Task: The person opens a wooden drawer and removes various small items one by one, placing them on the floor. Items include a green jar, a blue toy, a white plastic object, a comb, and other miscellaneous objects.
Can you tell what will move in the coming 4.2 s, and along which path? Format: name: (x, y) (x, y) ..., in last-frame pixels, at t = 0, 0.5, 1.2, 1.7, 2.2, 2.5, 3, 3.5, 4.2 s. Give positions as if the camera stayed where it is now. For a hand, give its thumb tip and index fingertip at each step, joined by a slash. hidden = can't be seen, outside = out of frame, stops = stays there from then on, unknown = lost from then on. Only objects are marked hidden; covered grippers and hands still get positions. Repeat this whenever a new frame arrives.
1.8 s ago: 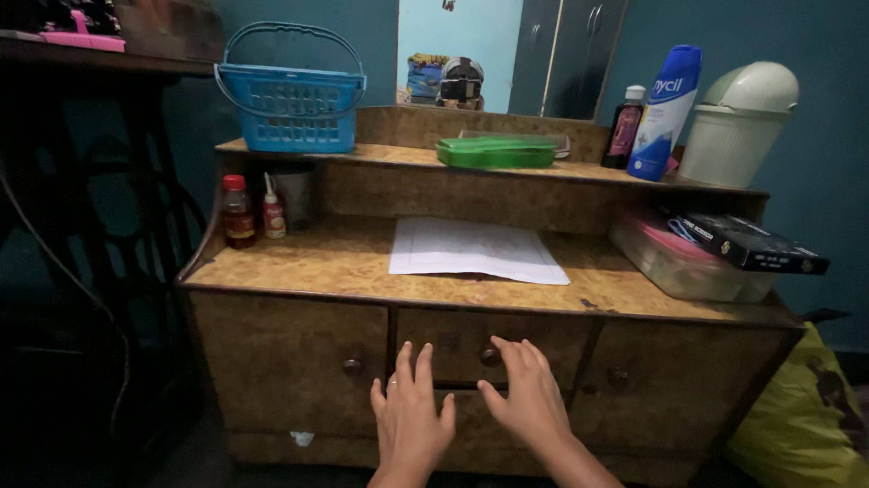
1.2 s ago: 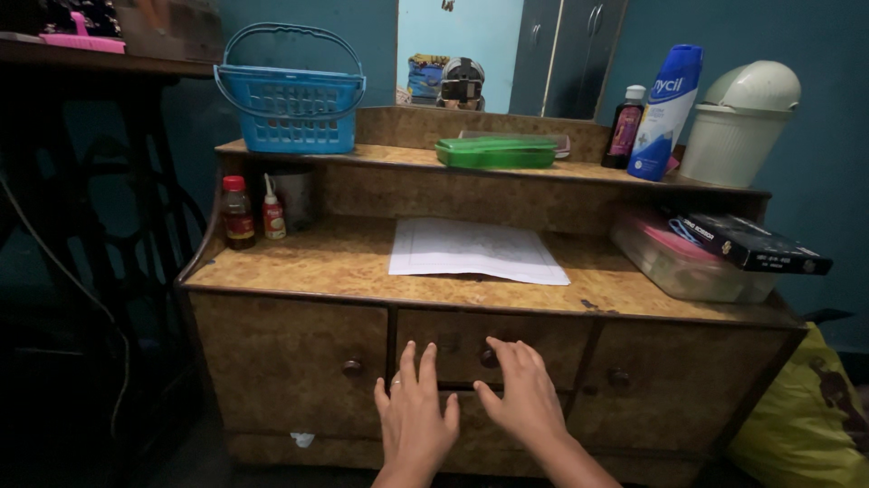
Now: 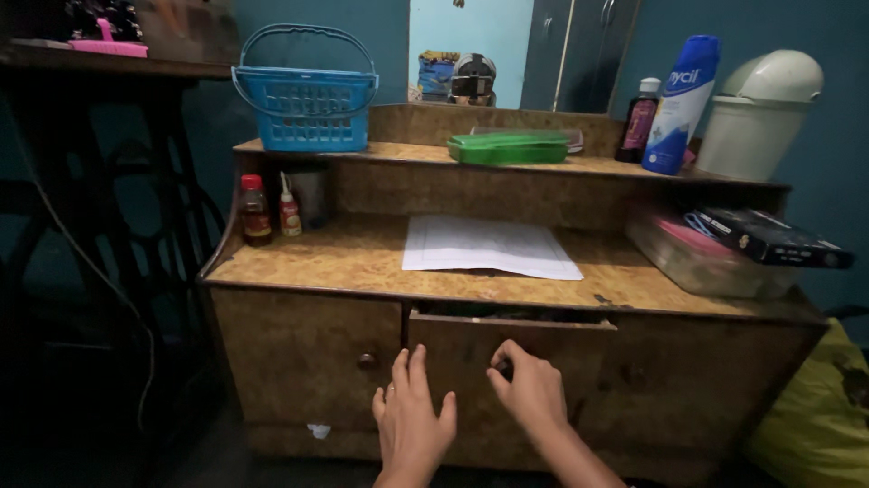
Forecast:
wooden drawer: (505, 352) (510, 370) (514, 386) (516, 387) (521, 406) (530, 425) outside outside outside
left hand: (448, 398)/(415, 344) (424, 360)/(396, 360) (414, 348)/(446, 380) (415, 335)/(443, 357) (408, 376)/(440, 388) (407, 406)/(436, 415) outside outside outside
right hand: (489, 371)/(500, 362) (497, 414)/(507, 404) (590, 382)/(607, 387) (627, 346)/(593, 369) (649, 390)/(614, 397) (669, 424)/(627, 420) outside outside outside

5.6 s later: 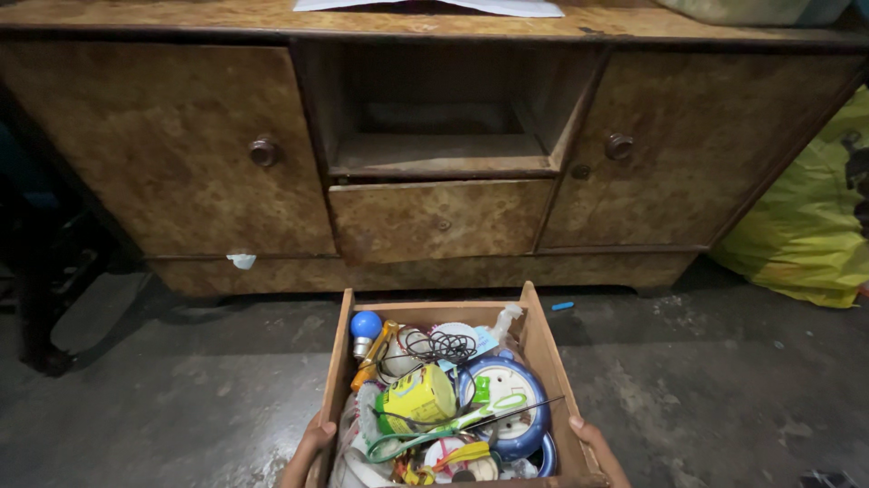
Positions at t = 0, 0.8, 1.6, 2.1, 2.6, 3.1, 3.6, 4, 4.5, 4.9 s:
wooden drawer: (451, 404) (453, 405) (446, 431) stops
left hand: (344, 406)/(350, 379) (346, 398)/(353, 377) (385, 459)/(352, 399) (375, 464)/(351, 419) (419, 392)/(376, 330) (415, 423)/(390, 360) (420, 441)/(398, 374) (420, 456)/(400, 384) (430, 419)/(404, 355) (426, 426)/(401, 337)
right hand: (579, 421)/(554, 416) (602, 408)/(554, 409) (565, 440)/(575, 398) (570, 452)/(580, 411) (518, 364)/(539, 328) (501, 393)/(523, 350) (478, 415)/(498, 371) (478, 418)/(502, 374) (480, 417)/(508, 373) (478, 418)/(509, 372)

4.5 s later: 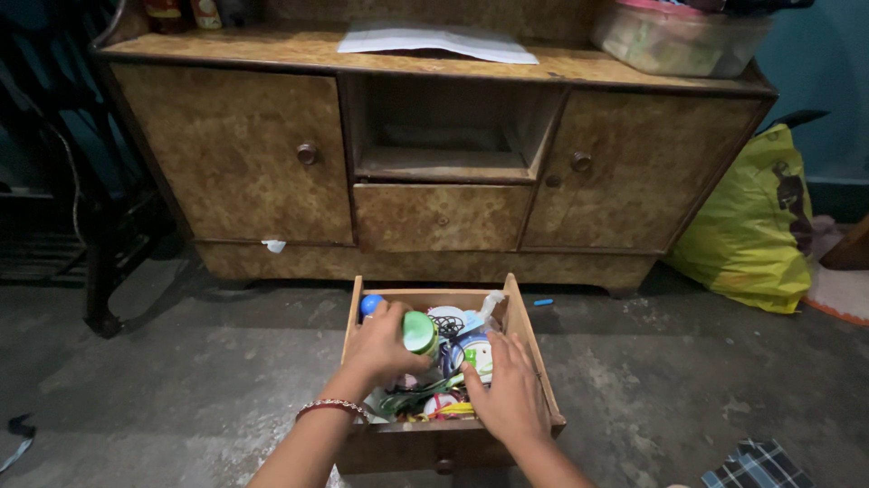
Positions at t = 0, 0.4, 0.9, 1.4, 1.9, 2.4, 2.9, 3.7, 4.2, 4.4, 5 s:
yellow jar with green lid: (417, 339) (418, 344) (434, 359) (427, 344) (456, 337) (546, 346) (652, 369) (645, 348) (567, 314) (577, 315) (480, 356)
blue plaid cloth: (755, 468) (755, 468) (755, 468) (755, 468) (755, 468) (755, 468) (755, 468) outside (604, 330) (604, 306) (495, 352)
left hand: (427, 366)/(407, 318) (424, 374)/(405, 305) (419, 394)/(428, 333) (437, 376)/(410, 320) (472, 365)/(448, 319) (566, 375)/(524, 327) (671, 403)/(625, 348) (668, 382)/(616, 335) (593, 342)/(554, 295) (594, 342)/(568, 288) (508, 388)/(476, 319)
right hand: (467, 364)/(491, 332) (466, 364)/(491, 331) (466, 367)/(490, 334) (464, 367)/(490, 335) (484, 383)/(499, 346) (571, 391)/(592, 348) (662, 410)/(704, 381) (629, 388)/(624, 377) (603, 286)/(591, 271) (615, 286)/(614, 275) (500, 345)/(471, 338)

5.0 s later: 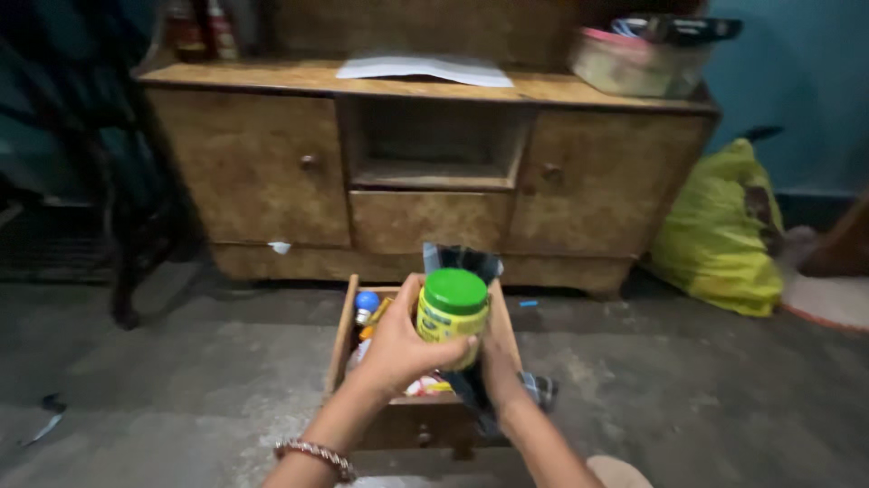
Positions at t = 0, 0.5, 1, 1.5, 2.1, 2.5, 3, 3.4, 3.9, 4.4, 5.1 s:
yellow jar with green lid: (452, 316) (288, 333) (301, 386) stops
blue plaid cloth: (478, 332) (448, 352) (522, 333) (543, 341) (551, 370) stops
green and white toothbrush: (444, 360) (444, 360) (444, 360) (444, 360) (444, 360) (450, 339) (431, 319) (377, 336) (293, 306) (236, 349) (143, 346)
tangled black cord with bangles: (416, 322) (416, 322) (416, 322) (416, 322) (416, 322) (416, 322) (416, 322) (416, 322) (416, 322) (416, 322) (400, 343)
left hand: (473, 340)/(452, 291) (307, 351)/(265, 318) (319, 399)/(288, 374) (374, 359)/(370, 331) (403, 345)/(397, 336) (385, 334)/(381, 327) (375, 326)/(382, 325) (389, 330)/(389, 328) (323, 318)/(328, 309) (271, 388)/(263, 357) (307, 370)/(301, 343)
right hand: (483, 327)/(459, 324) (454, 316)/(455, 318) (540, 281)/(540, 291) (544, 342)/(548, 325) (472, 353)/(473, 342) (474, 330)/(473, 321) (474, 338)/(474, 329) (420, 387)/(421, 371) (398, 366)/(411, 336) (393, 353)/(411, 313) (394, 345)/(402, 336)

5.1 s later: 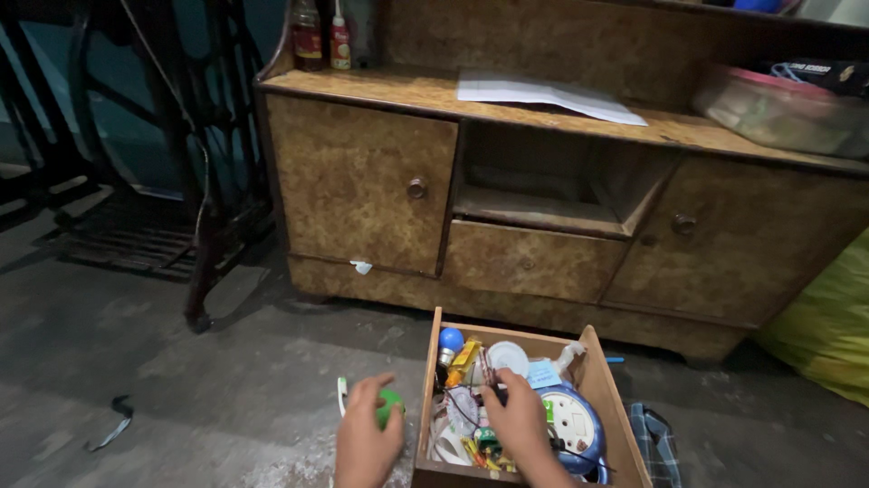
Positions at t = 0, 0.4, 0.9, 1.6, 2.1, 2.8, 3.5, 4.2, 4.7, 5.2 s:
tangled black cord with bangles: (486, 388) (490, 374) (436, 392) (421, 393) (418, 399) (324, 379) (333, 400) (318, 416) stops
green strap keychain: (485, 439) (485, 439) hidden hidden hidden (501, 428) (532, 398) (483, 444) (479, 444) (522, 362)
yellow and orange ribbon trinket: (478, 454) (478, 454) (478, 454) (478, 454) (478, 454) (478, 454) (478, 454) hidden hidden (473, 373)
left hand: (395, 408)/(389, 377) (441, 413)/(424, 363) (432, 398)/(435, 376) (403, 379)/(409, 372) (425, 399)/(432, 371) (320, 367)/(320, 358) (360, 390)/(328, 364) (449, 415)/(447, 390) (443, 410)/(443, 392) (461, 412)/(447, 377)
right hand: (485, 391)/(493, 382) (508, 383)/(501, 376) (448, 412)/(445, 377) (455, 428)/(459, 419) (430, 381)/(413, 378) (485, 452)/(510, 419) (515, 407)/(519, 410) (483, 465)/(500, 437) (485, 456)/(491, 437) (487, 385)/(478, 381)

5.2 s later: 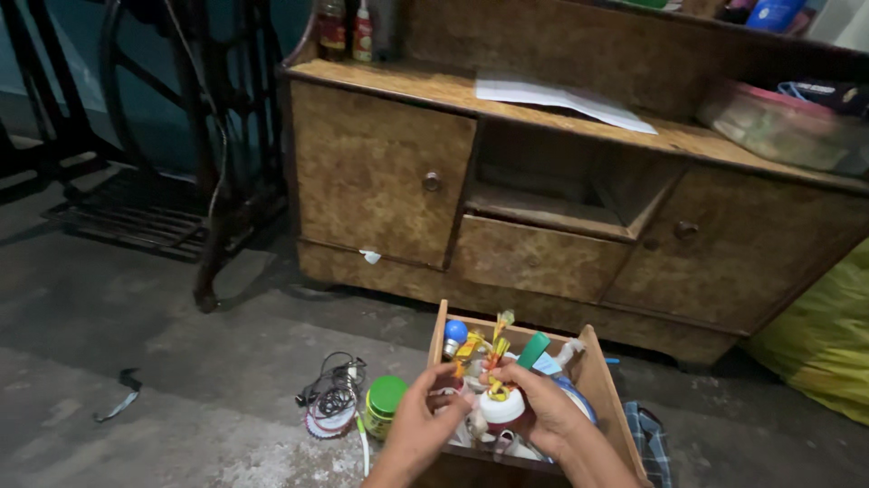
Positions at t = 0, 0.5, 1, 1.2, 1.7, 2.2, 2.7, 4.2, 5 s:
green strap keychain: (531, 354) (474, 343) (442, 379) (433, 394) (420, 410) (410, 406) (413, 412) (413, 429) (413, 429)
small round white-lidded container: (501, 405) (418, 386) (381, 378) (378, 382) (361, 400) (346, 421) hidden (361, 445) (361, 445)
yellow and orange ribbon trinket: (498, 352) (428, 348) (431, 360) (408, 371) (366, 369) stops
green tape roll: (534, 415) (534, 415) (534, 415) (534, 415) (534, 415) (534, 415) (534, 415) (514, 403) (507, 396)
left hand: (473, 397)/(459, 364) (437, 374)/(437, 348) (405, 367)/(400, 348) (399, 372)/(394, 358) (383, 389)/(378, 384) (359, 413)/(354, 400) (401, 389)/(393, 371) (501, 394)/(498, 382) (496, 390)/(500, 382)
right hand: (499, 372)/(490, 368) (443, 348)/(425, 344) (445, 370)/(435, 357) (443, 390)/(435, 373) (421, 408)/(411, 394) (410, 397)/(400, 379) (427, 395)/(426, 372) (538, 401)/(532, 391) (573, 371)/(561, 371)

